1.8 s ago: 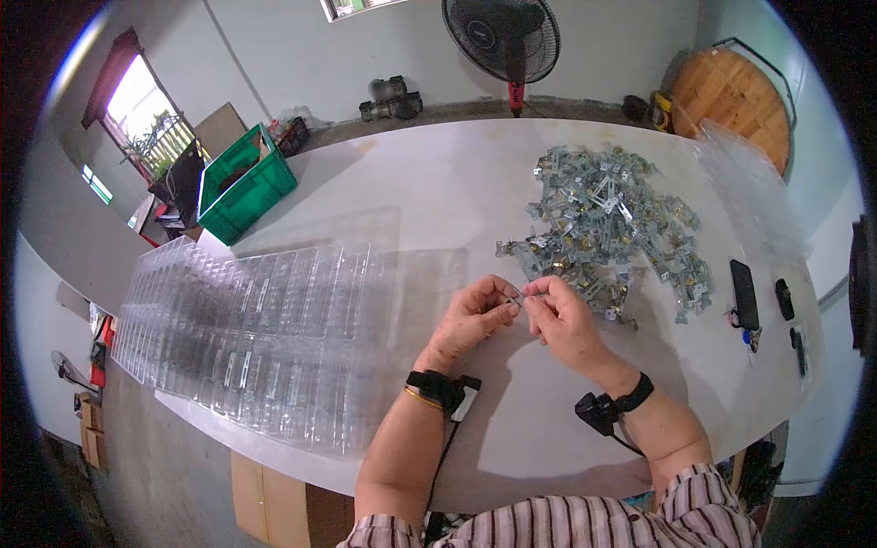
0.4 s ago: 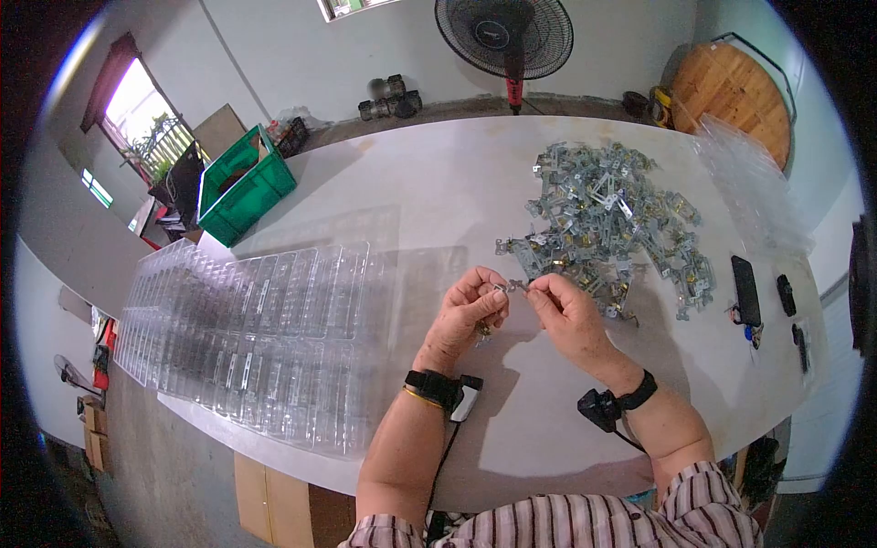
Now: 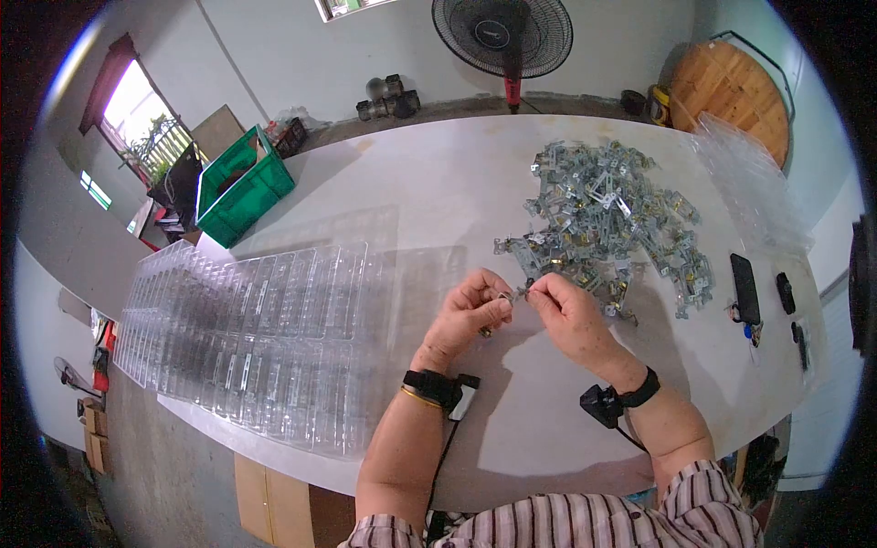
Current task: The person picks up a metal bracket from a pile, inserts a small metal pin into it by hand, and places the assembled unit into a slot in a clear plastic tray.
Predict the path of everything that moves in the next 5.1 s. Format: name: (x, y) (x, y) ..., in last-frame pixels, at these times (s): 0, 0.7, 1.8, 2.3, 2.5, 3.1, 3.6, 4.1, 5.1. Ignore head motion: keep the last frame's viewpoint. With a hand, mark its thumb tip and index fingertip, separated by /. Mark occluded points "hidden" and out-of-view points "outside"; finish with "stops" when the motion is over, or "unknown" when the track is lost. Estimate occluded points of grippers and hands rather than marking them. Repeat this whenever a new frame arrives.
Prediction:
metal bracket with brass fitting: (504, 299) (526, 310) (521, 325) (535, 329) (528, 304) (524, 296) (523, 291) (528, 294) (525, 280)
left hand: (509, 300)/(504, 292) (532, 319)/(518, 296) (538, 331)/(526, 305) (544, 344)/(536, 278) (537, 322)/(518, 263) (529, 303)/(514, 262) (536, 307)/(525, 273) (540, 306)/(534, 275) (520, 299)/(518, 266)
right hand: (535, 294)/(538, 294) (533, 294)/(533, 305) (533, 294)/(528, 301) (535, 287)/(533, 298) (546, 277)/(542, 286) (534, 286)/(536, 289) (535, 288)/(540, 288) (544, 279)/(548, 280) (545, 286)/(545, 285)

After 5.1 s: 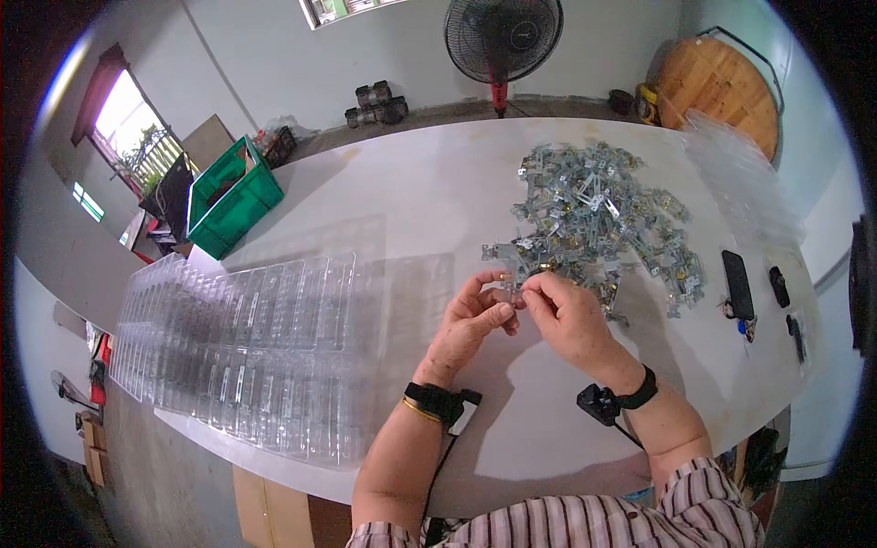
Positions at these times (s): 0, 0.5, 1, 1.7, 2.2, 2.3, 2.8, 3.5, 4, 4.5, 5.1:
metal bracket with brass fitting: (513, 286) (514, 287) (500, 276) (463, 279) (454, 273) (455, 269) (455, 270) (263, 349) (220, 378) hidden hidden
left hand: (508, 306)/(506, 273) (515, 311)/(510, 276) (502, 299)/(498, 273) (468, 285)/(461, 288) (456, 276)/(453, 286) (455, 277)/(450, 286) (452, 277)/(441, 282) (266, 353)/(260, 353) (248, 387)/(243, 386) (258, 386)/(250, 385) (401, 342)/(396, 333)
right hand: (532, 292)/(533, 290) (533, 298)/(536, 298) (529, 301)/(533, 301) (495, 349)/(503, 357) (498, 347)/(504, 353) stops

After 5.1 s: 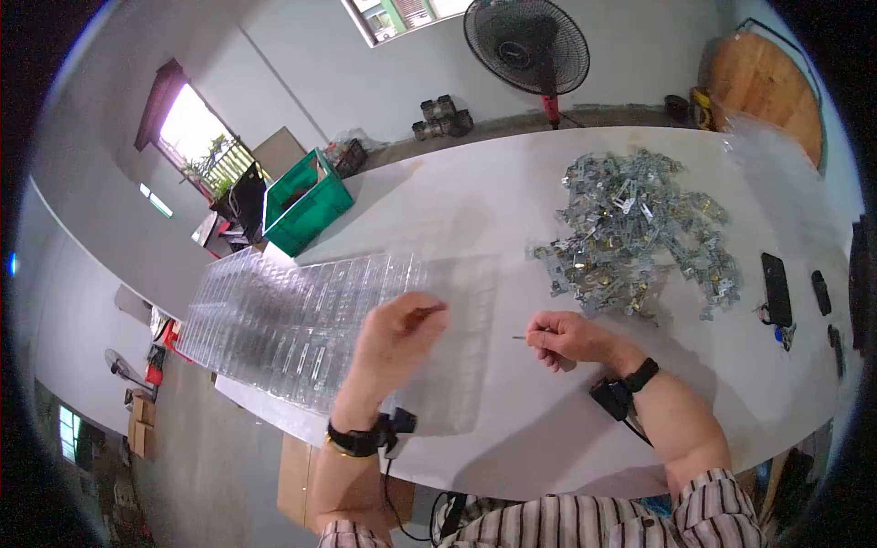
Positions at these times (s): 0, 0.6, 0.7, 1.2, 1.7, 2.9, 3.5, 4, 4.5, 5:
thin metal pin: (519, 337) (523, 339) hidden hidden hidden hidden (521, 320) (531, 304) (531, 261) (550, 246)
metal bracket with brass fitting: hidden hidden hidden hidden hidden (653, 281) (520, 265) (512, 277) (528, 272) (546, 263)
left hand: (436, 316)/(434, 310) (611, 248)/(607, 239) (619, 259)/(615, 252) (661, 286)/(652, 280) (654, 284)/(634, 270) (653, 280)/(653, 277) (506, 244)/(510, 244) (494, 254)/(498, 252) (528, 268)/(526, 261) (541, 268)/(540, 264)
right hand: (532, 337)/(535, 347) (532, 339)/(538, 350) (532, 339)/(536, 350) (536, 340)/(533, 343) (530, 324)/(525, 325) (558, 330)/(551, 324) (534, 324)/(535, 326) (541, 306)/(545, 309) (538, 261)/(543, 261) (558, 253)/(560, 247)

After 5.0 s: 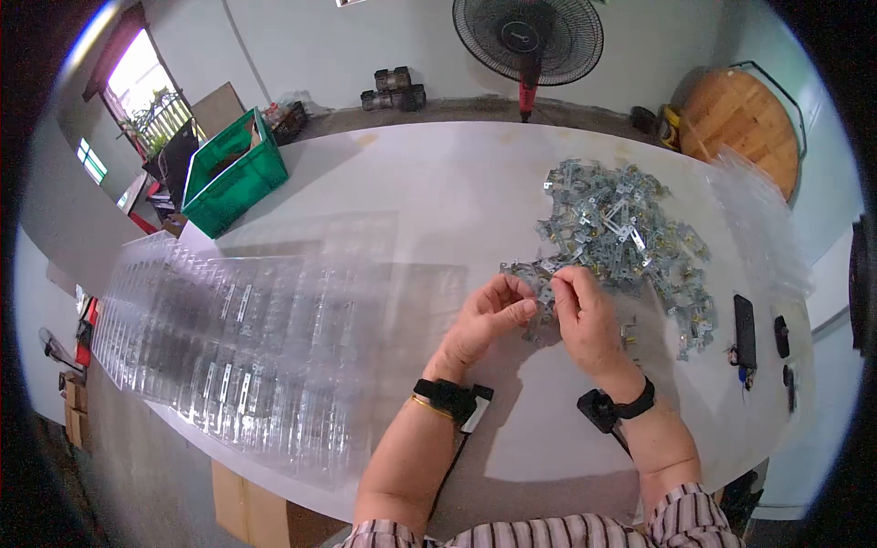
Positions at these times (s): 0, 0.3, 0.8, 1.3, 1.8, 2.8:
thin metal pin: (547, 277) (544, 284) (538, 295) (546, 291) (544, 294) (541, 301)
metal bracket with brass fitting: (539, 296) (544, 300) (512, 308) (522, 303) (532, 306) (505, 316)
left hand: (533, 303)/(529, 295) (541, 305)/(542, 299) (514, 280)/(525, 293) (521, 286)/(522, 298) (537, 302)/(534, 312) (511, 283)/(523, 297)
right hand: (556, 286)/(559, 280) (560, 283)/(563, 279) (550, 296)/(554, 297) (550, 299)/(553, 291) (546, 300)/(551, 301) (552, 300)/(554, 307)

